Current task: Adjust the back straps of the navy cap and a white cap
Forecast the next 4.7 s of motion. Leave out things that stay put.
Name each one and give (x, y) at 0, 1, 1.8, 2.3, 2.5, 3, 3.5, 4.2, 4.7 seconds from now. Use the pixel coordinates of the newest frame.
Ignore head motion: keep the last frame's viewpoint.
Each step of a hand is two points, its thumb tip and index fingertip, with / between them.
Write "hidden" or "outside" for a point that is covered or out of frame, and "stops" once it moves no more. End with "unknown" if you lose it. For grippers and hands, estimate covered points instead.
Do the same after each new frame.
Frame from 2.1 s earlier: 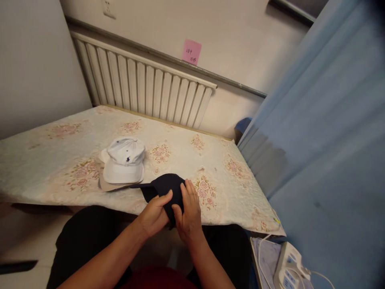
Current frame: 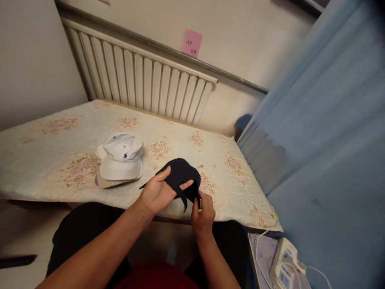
navy baseball cap: (180, 179) (171, 198) stops
left hand: (171, 167)/(179, 161) (163, 175)/(169, 173) (177, 188)/(178, 190) (176, 183)/(176, 189) (176, 185)/(175, 190) (176, 185)/(176, 193) (176, 187)/(178, 195) (177, 189)/(178, 196) (170, 186)/(173, 193)
right hand: (198, 200)/(198, 190) (189, 181)/(185, 176) (183, 187)/(177, 182) (177, 189)/(174, 184) (178, 191)/(174, 186) (178, 192)/(175, 192) (179, 192)/(176, 186) (176, 193)/(175, 189) (179, 195)/(178, 191)

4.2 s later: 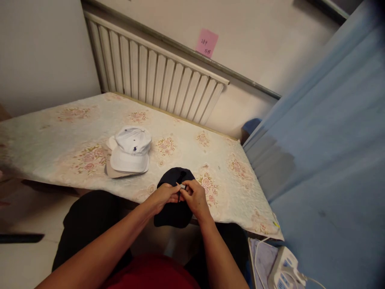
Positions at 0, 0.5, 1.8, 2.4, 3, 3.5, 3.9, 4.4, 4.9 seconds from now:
left hand: (183, 185)/(184, 193) (177, 182)/(179, 189) (182, 188)/(180, 190) (181, 187)/(175, 188) (183, 180)/(179, 182) (183, 181)/(179, 183) (184, 182)/(179, 184) (190, 186)/(186, 186) (191, 188)/(188, 188)
right hand: (182, 190)/(181, 186) (185, 192)/(184, 188) (190, 186)/(189, 183) (192, 188)/(191, 185) (193, 188)/(193, 184) (193, 188)/(193, 184) (192, 188)/(192, 184) (190, 190)/(190, 186) (191, 191)/(189, 185)

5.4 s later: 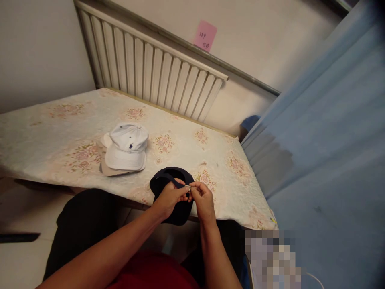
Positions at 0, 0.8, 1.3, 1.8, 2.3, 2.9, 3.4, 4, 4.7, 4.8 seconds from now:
left hand: (190, 189)/(185, 186) (190, 194)/(189, 187) (188, 195)/(188, 187) (187, 193)/(186, 186) (185, 191)/(184, 183) (184, 189)/(183, 182) (184, 192)/(184, 183) (183, 191)/(185, 183) stops
right hand: (191, 188)/(190, 186) (193, 188)/(194, 187) (196, 187)/(198, 186) (199, 187)/(201, 187) (197, 188)/(198, 187) (193, 192)/(193, 190) (192, 195)/(190, 193) (189, 200)/(183, 187) stops

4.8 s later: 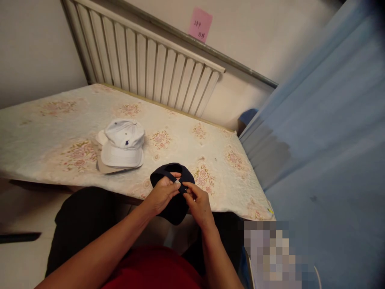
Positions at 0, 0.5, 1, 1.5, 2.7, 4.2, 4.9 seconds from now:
navy baseball cap: (173, 192) (173, 192) (173, 192) (174, 191) (172, 190) (186, 167) (177, 180)
left hand: (182, 183)/(180, 175) (182, 183)/(179, 179) (183, 183)/(178, 181) (181, 183)/(180, 189) (182, 187)/(181, 187) (185, 194)/(184, 198) (171, 188)/(172, 184)
right hand: (186, 194)/(182, 184) (185, 194)/(182, 186) (186, 194)/(183, 188) (188, 194)/(185, 188) (189, 196)/(188, 188) (200, 164)/(198, 167) (177, 178)/(175, 180)

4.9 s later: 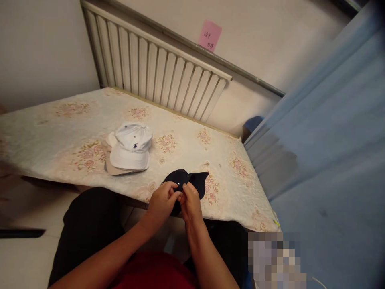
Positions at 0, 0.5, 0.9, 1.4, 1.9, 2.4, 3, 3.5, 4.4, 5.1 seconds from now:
left hand: (178, 193)/(179, 189) (176, 196)/(174, 198) (177, 195)/(174, 199) (177, 194)/(173, 198) (177, 195)/(173, 195) (176, 192)/(174, 194) (177, 194)/(174, 196) stops
right hand: (184, 184)/(181, 185) (184, 185)/(183, 181) (178, 192)/(181, 184) (186, 191)/(181, 184) (182, 196)/(185, 193) (183, 195)/(182, 191) (182, 195)/(180, 190) (180, 195)/(180, 191) (177, 198)/(178, 194) (177, 199)/(177, 194)

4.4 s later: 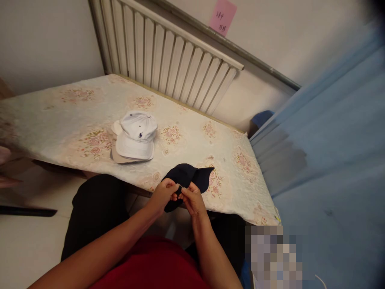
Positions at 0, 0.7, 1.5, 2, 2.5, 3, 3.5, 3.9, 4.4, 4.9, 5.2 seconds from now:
navy baseball cap: (185, 180) (185, 180) (183, 180) (183, 178) (183, 178) (184, 178) (190, 173) (192, 170) (196, 170) (199, 178) (195, 175)
left hand: (181, 185)/(176, 187) (180, 187)/(177, 188) (179, 193)/(176, 191) (178, 194)/(178, 190) (177, 193)/(180, 191) (179, 197)/(179, 197) (187, 177)/(182, 184) (191, 175)/(187, 180) (195, 173)/(190, 182) (184, 180)/(184, 167) (180, 177)/(175, 160)
right hand: (182, 189)/(182, 185) (181, 189)/(182, 185) (185, 187)/(184, 185) (181, 186)/(184, 186) (180, 184)/(181, 186) (182, 181)/(182, 181) (188, 176)/(189, 179) (198, 170)/(198, 171) (208, 169)/(206, 172) (217, 168)/(217, 170) (215, 169)/(217, 169)

